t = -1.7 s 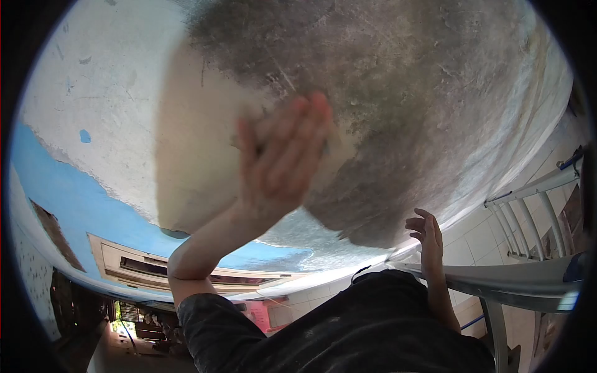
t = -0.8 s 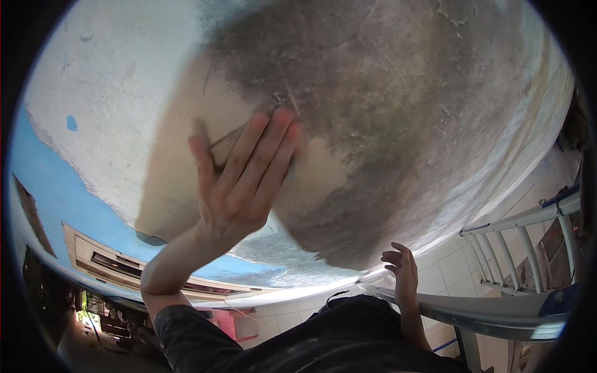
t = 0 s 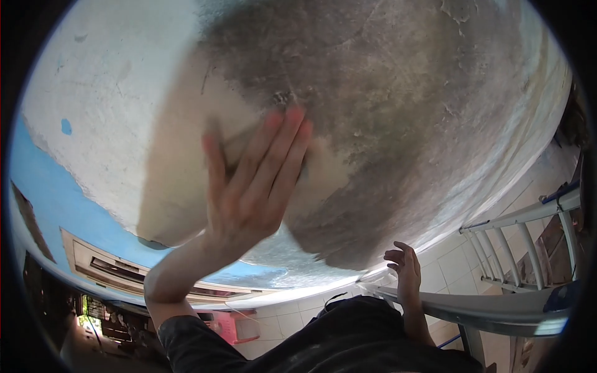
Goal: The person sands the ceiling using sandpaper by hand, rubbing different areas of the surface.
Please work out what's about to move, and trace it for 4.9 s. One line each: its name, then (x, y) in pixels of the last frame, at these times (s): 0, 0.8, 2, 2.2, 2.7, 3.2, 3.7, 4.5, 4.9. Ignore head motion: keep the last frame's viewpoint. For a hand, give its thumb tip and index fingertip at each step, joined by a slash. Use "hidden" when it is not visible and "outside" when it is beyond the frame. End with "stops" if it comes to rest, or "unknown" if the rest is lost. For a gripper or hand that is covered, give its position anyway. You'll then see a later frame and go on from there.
folded tan sandpaper: (259, 152) (277, 165) (275, 175) (307, 138) (296, 162) (294, 167) (291, 172) (281, 172) (273, 166)
left hand: (288, 161)/(297, 123) (301, 173)/(314, 145) (295, 189)/(307, 165) (338, 156)/(352, 131) (321, 172)/(330, 150) (304, 142)/(312, 114) (319, 173)/(318, 145) (302, 172)/(315, 150) (278, 164)/(304, 143)

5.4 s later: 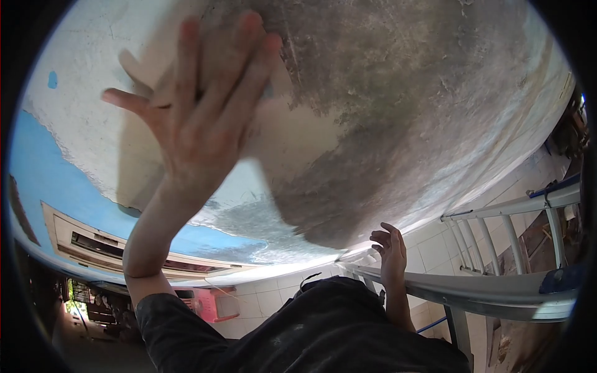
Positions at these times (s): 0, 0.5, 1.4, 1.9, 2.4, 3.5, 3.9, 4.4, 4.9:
folded tan sandpaper: (215, 76) (266, 128) (233, 76) (265, 130) (256, 122) (293, 144) (298, 130) (285, 97) (323, 148)
left hand: (258, 85)/(270, 47) (287, 132)/(304, 111) (260, 90)/(281, 61) (297, 145)/(306, 119) (261, 114)/(294, 98) (301, 149)/(318, 136) (300, 122)/(321, 108) (319, 126)/(333, 95) (335, 151)/(349, 131)

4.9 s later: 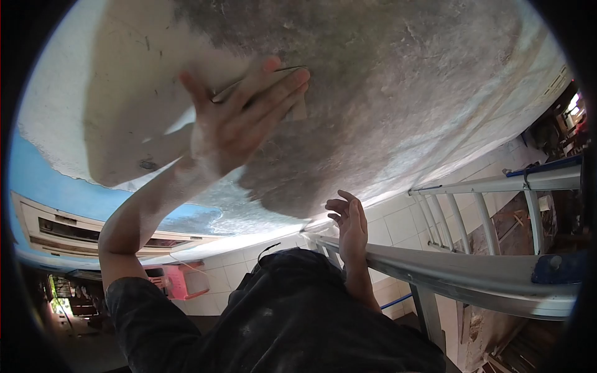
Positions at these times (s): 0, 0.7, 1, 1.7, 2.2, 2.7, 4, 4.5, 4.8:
folded tan sandpaper: (263, 96) (254, 102) (305, 184) (297, 215) (320, 87) (291, 74) (278, 59) (272, 56) (289, 42)
left hand: (278, 99)/(293, 76) (261, 114)/(282, 89) (305, 200)/(321, 185) (291, 199)/(291, 188) (165, 169)/(185, 182) (164, 169)/(185, 182) (143, 171)/(168, 185) (136, 171)/(165, 184) (135, 169)/(166, 182)
right hand: (356, 202)/(339, 192) (354, 201)/(339, 192) (343, 201)/(338, 195) (307, 197)/(310, 192) (302, 100)/(313, 80) (256, 92)/(274, 54) (251, 83)/(262, 48) (242, 80)/(252, 44) (255, 63)/(272, 29)

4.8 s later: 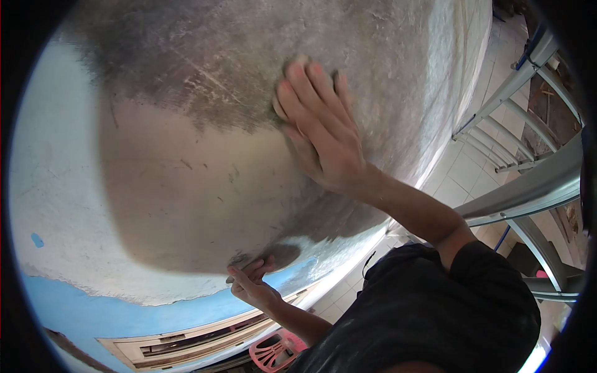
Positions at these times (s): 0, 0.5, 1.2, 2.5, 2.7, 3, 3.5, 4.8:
folded tan sandpaper: (301, 93) (301, 101) (266, 117) (292, 145) (303, 142) (314, 166) (302, 144) (269, 149)
right hand: (286, 127)/(281, 91) (289, 144)/(281, 103) (266, 157)/(247, 115) (285, 178)/(273, 141) (294, 174)/(286, 135) (296, 201)/(294, 157) (292, 172)/(282, 137) (262, 191)/(235, 159)

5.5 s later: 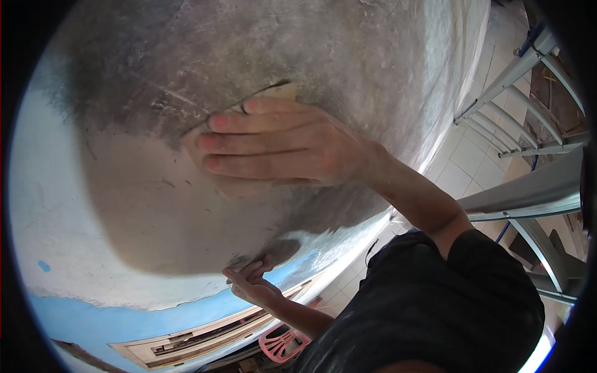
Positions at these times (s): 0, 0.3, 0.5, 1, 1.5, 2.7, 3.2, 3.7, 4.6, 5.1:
folded tan sandpaper: (243, 138) (255, 143) (305, 162) (299, 135) (301, 130) (317, 148) (285, 127) (276, 167) (255, 157) (271, 175)
right hand: (254, 178)/(225, 168) (266, 178)/(232, 167) (292, 185)/(268, 170) (292, 159)/(275, 127) (292, 156)/(283, 116) (302, 181)/(298, 135) (280, 159)/(267, 115) (268, 200)/(242, 169) (259, 188)/(227, 164) (268, 201)/(243, 176)

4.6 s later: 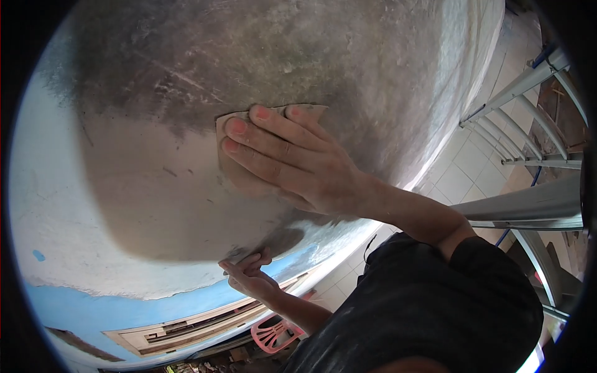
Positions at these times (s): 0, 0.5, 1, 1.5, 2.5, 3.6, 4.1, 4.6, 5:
folded tan sandpaper: (263, 147) (278, 167) (254, 158) (245, 171) (291, 162) (301, 158) (283, 132) (311, 168) (310, 167)
right hand: (265, 180)/(233, 153) (273, 194)/(249, 167) (257, 194)/(223, 167) (257, 203)/(216, 183) (288, 190)/(262, 167) (280, 196)/(276, 146) (264, 189)/(262, 123) (288, 206)/(280, 156) (287, 203)/(283, 156)

